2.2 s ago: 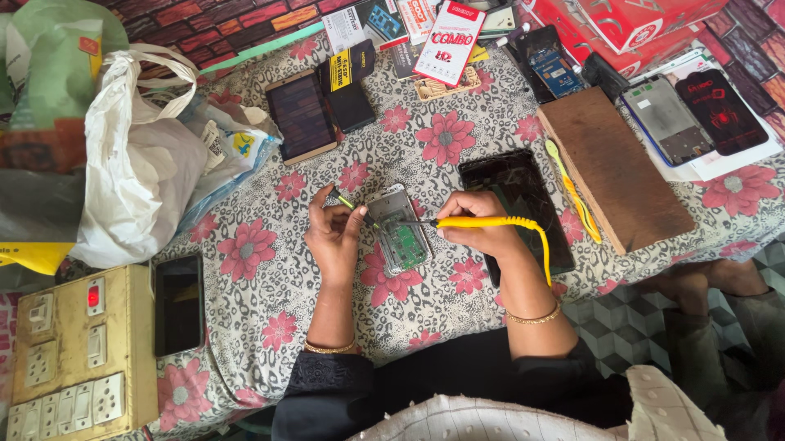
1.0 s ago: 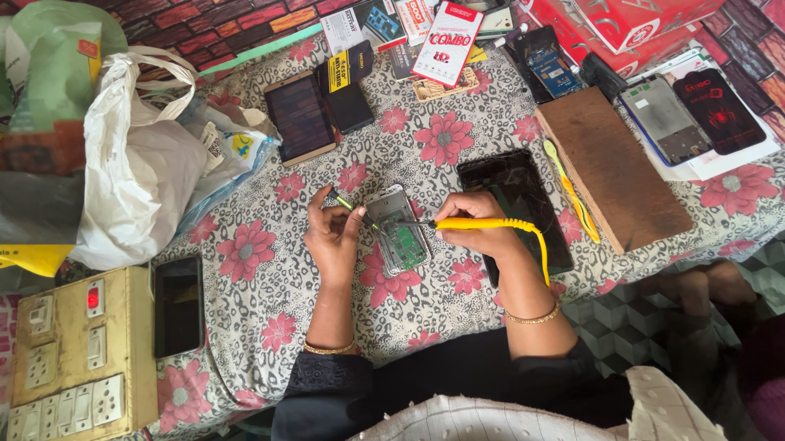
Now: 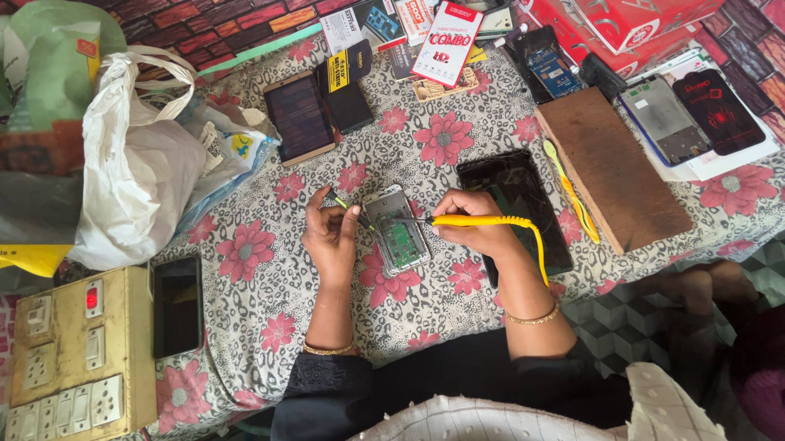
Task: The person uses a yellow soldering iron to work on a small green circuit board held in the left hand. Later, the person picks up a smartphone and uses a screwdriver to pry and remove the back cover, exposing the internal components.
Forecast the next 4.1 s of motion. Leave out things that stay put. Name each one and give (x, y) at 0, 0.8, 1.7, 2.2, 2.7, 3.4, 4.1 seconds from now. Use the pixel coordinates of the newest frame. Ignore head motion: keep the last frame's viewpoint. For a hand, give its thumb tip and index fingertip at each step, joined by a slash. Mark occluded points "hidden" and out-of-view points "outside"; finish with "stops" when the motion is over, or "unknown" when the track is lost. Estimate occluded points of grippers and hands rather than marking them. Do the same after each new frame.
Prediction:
right hand: (436, 229)/(439, 219) (433, 227)/(436, 215) (436, 237)/(440, 226) (439, 247)/(441, 236) stops

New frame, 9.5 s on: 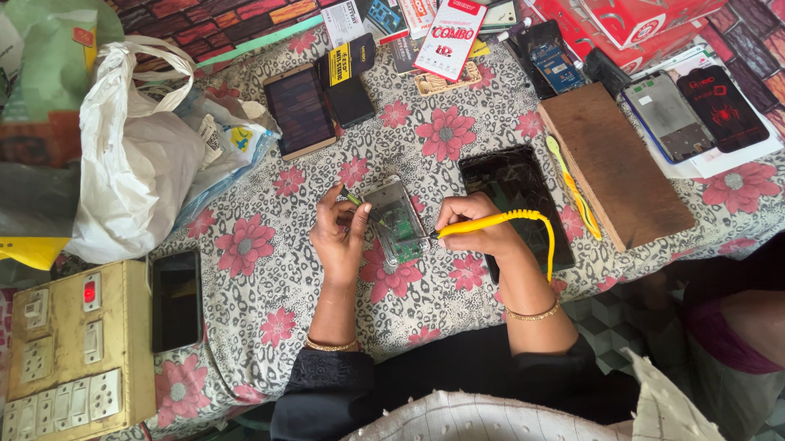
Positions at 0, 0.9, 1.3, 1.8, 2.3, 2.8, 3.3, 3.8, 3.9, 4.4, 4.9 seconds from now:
yellow soldering iron: (462, 227) (467, 230) (463, 233) (466, 232) (479, 227) (483, 223) (479, 226) (481, 222) stops
right hand: (441, 241)/(445, 231) (448, 247)/(449, 236) (444, 249)/(445, 239) (449, 248)/(449, 239) (462, 244)/(462, 234) (467, 240)/(467, 231) (462, 243)/(463, 233) (464, 238)/(465, 229) stops

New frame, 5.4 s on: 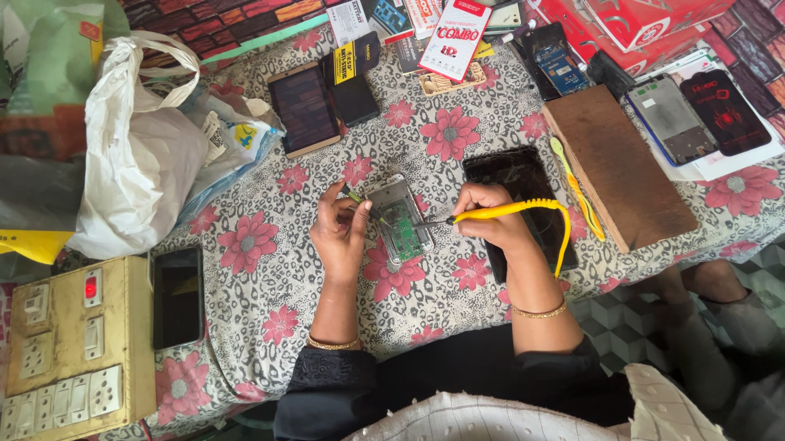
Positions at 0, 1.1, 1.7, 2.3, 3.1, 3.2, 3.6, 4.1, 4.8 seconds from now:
yellow soldering iron: (480, 213) (471, 207) (465, 204) (464, 209) (466, 206) (464, 208) (469, 205) (486, 198) (473, 205)
green and black screwdriver: (363, 205) (362, 204) (361, 204) (360, 204) (358, 204) (359, 204) (356, 204) (343, 201) (351, 199)
left hand: (368, 202)/(341, 185) (367, 203)/(340, 184) (366, 203)/(338, 184) (365, 202)/(338, 184) (364, 202)/(336, 184) (363, 202)/(335, 184) (359, 201)/(330, 184) (338, 198)/(307, 179) (352, 197)/(323, 179)
right hand: (456, 227)/(461, 219) (448, 217)/(450, 207) (441, 217)/(444, 202) (442, 221)/(442, 206) (441, 218)/(443, 203) (441, 221)/(442, 206) (444, 214)/(446, 200) (459, 204)/(466, 199) (444, 215)/(449, 207)

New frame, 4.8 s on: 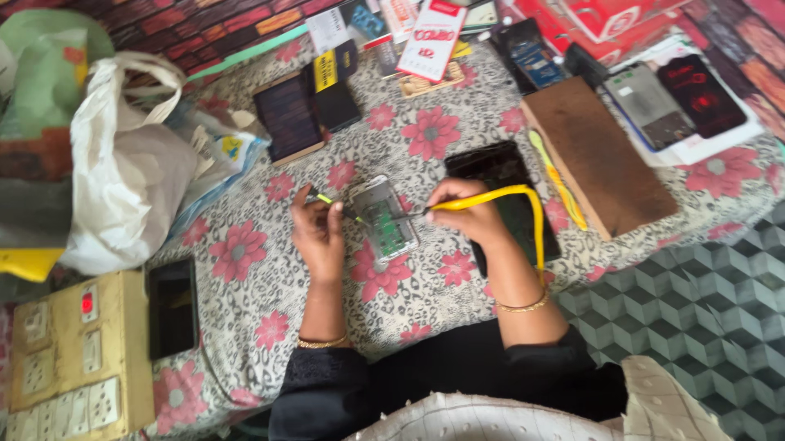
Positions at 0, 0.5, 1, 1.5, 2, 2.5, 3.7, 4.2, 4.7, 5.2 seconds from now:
yellow soldering iron: (456, 205) (551, 165) (592, 134) (607, 135) (584, 151) stops
green and black screwdriver: (336, 206) (323, 207) (326, 207) (325, 205) (325, 210) (455, 290) (557, 223) (549, 218) (524, 205) (377, 221)
opened white phone with green circuit board: (384, 220) (384, 220) (384, 220) (384, 220) (384, 220) (384, 220) (259, 290) (217, 295) (216, 302) (217, 305)
black tablet with cracked screen: (504, 207) (504, 207) (504, 207) (504, 207) (504, 207) (504, 207) (504, 207) (502, 212) (486, 210) (345, 225)
left hand: (337, 203)/(307, 187) (325, 207)/(294, 192) (324, 206)/(295, 191) (322, 204)/(292, 190) (322, 210)/(291, 197) (459, 292)/(433, 263) (290, 303)/(253, 291) (247, 308)/(215, 297) (248, 313)/(210, 307) (242, 316)/(190, 318)
right hand: (429, 216)/(434, 208) (560, 166)/(552, 150) (619, 143)/(605, 136) (637, 146)/(647, 128) (601, 197)/(611, 165) (486, 318)/(483, 277) (547, 222)/(544, 207) (540, 227)/(538, 209) (507, 268)/(518, 207) (394, 271)/(375, 228)

